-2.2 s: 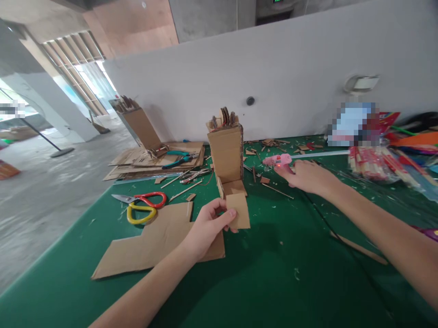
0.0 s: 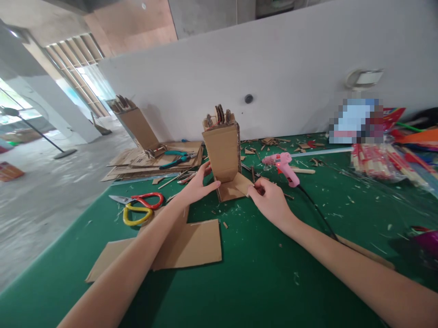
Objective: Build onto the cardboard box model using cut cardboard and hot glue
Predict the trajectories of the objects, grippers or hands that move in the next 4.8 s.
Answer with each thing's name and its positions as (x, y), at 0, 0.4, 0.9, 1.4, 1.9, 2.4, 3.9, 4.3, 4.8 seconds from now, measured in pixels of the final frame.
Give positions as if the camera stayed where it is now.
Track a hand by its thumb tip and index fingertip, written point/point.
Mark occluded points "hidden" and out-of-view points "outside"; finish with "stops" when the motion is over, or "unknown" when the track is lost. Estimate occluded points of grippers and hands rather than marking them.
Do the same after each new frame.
small cardboard piece: (242, 184) (245, 183) (245, 182) (246, 181) (246, 181) (246, 180) (235, 191) (235, 190) (236, 186)
left hand: (219, 182)/(214, 161) (218, 175)/(209, 159) (218, 174)/(203, 156) (219, 170)/(214, 157) (219, 170)/(213, 157) (219, 170)/(214, 157) (216, 164)/(221, 156) (231, 186)/(225, 189) (235, 188)/(227, 200)
right hand: (249, 187)/(254, 195) (249, 186)/(256, 193) (251, 185)/(256, 191) (251, 184)/(255, 189) (252, 185)/(256, 190) (252, 184)/(256, 188) (282, 191)/(301, 190) (281, 183)/(308, 189) (281, 166)/(287, 172)

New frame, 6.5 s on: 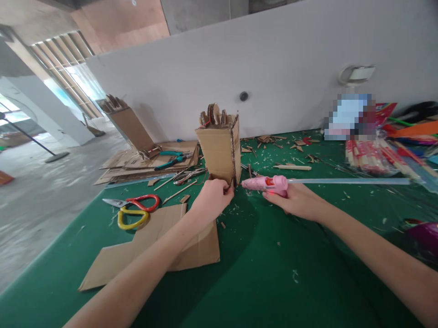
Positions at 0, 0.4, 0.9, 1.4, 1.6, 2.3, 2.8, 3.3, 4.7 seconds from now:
pink hot glue gun: (271, 185) (260, 190) (257, 191) (257, 190) (259, 192) (259, 189) (260, 196) (263, 189) (260, 191)
right hand: (264, 194)/(267, 201) (258, 197)/(242, 187) (253, 198)/(243, 191) (254, 197)/(237, 185) (255, 200)/(238, 188) (255, 197)/(239, 186) (255, 204)/(243, 199) (258, 197)/(244, 188) (258, 196)/(259, 199)

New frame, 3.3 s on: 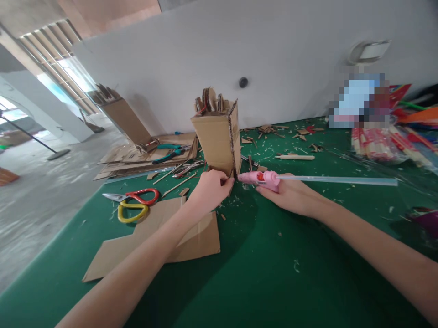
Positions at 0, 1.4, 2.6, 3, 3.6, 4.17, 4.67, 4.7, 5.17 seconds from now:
pink hot glue gun: (264, 179) (261, 181) (261, 181) (259, 181) (264, 175) (276, 169) (285, 155) stops
left hand: (233, 179)/(227, 193) (234, 179)/(230, 191) (234, 179)/(232, 192) (234, 179)/(231, 192) (233, 180)/(230, 193) (236, 179)/(230, 194) (222, 160)/(213, 174) (219, 157)/(211, 171) (211, 148)/(198, 117)
right hand: (259, 188)/(244, 179) (259, 187)/(260, 190) (256, 186)/(253, 186) (256, 187)/(253, 189) (256, 183)/(254, 184) (264, 180)/(272, 191) (276, 160)/(277, 171) (275, 160)/(278, 171) (278, 161)/(295, 168)

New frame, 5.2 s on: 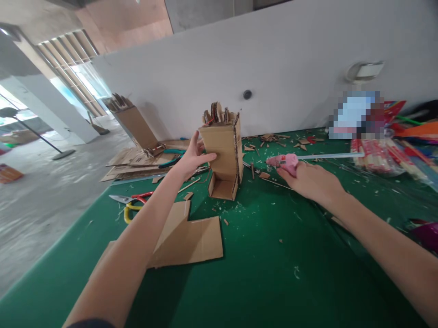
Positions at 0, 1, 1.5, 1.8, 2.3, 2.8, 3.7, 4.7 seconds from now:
small cardboard piece: (235, 187) (242, 180) (244, 179) stops
left hand: (217, 156)/(205, 126) (228, 160)/(222, 147) (230, 165)/(222, 152) stops
right hand: (280, 170)/(296, 177) (246, 184)/(252, 189) (249, 181)/(254, 185) stops

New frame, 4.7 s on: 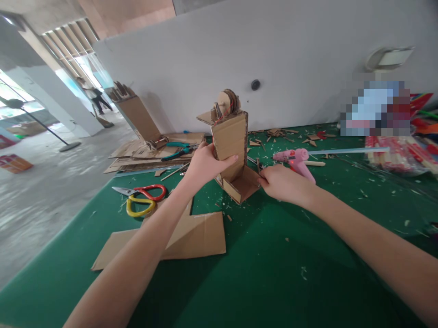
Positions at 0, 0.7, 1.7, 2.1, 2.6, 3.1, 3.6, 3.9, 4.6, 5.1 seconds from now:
pink hot glue gun: (296, 160) (296, 160) (296, 156) (307, 137) (257, 168) (251, 168) (250, 169) (251, 170) (259, 171) (267, 173)
small cardboard piece: (252, 176) (251, 176) (251, 175) (249, 173) (242, 171) hidden hidden hidden (243, 171) (245, 172)
left hand: (236, 158)/(227, 148) (236, 158)/(227, 148) (230, 165)/(225, 142) (232, 166)/(225, 148) stops
right hand: (261, 179)/(266, 188) (262, 179)/(266, 188) (287, 169)/(307, 182) (296, 155)/(301, 167) (259, 179)/(264, 187) (254, 179)/(263, 187) (254, 179)/(262, 185) (255, 179)/(264, 186) (261, 181)/(269, 186) (269, 183)/(272, 187)

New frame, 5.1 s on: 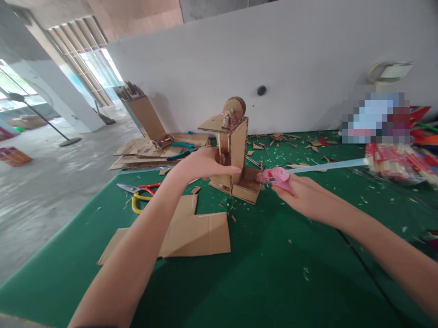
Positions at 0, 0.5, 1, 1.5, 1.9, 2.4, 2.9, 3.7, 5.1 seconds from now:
pink hot glue gun: (276, 177) (283, 180) (277, 178) (267, 171) (268, 169) (268, 172) (263, 177) (268, 175) (289, 172)
small cardboard piece: (252, 175) (253, 175) (252, 174) (252, 175) (252, 176) (252, 176) (250, 170) (251, 176) (241, 187)
left hand: (241, 170)/(234, 157) (241, 171)/(233, 155) (241, 171)/(232, 156) (239, 171)/(232, 158) (240, 171)/(233, 158) (238, 173)/(232, 159) (236, 173)/(233, 160) (234, 173)/(230, 160) (216, 157)/(213, 138)
right hand: (274, 186)/(276, 190) (280, 189)/(275, 187) (275, 187)/(278, 192) (264, 180)/(266, 182) (264, 178)/(258, 175) (262, 180)/(261, 182) (260, 185)/(250, 180) (263, 182)/(262, 184) (280, 182)/(282, 191)

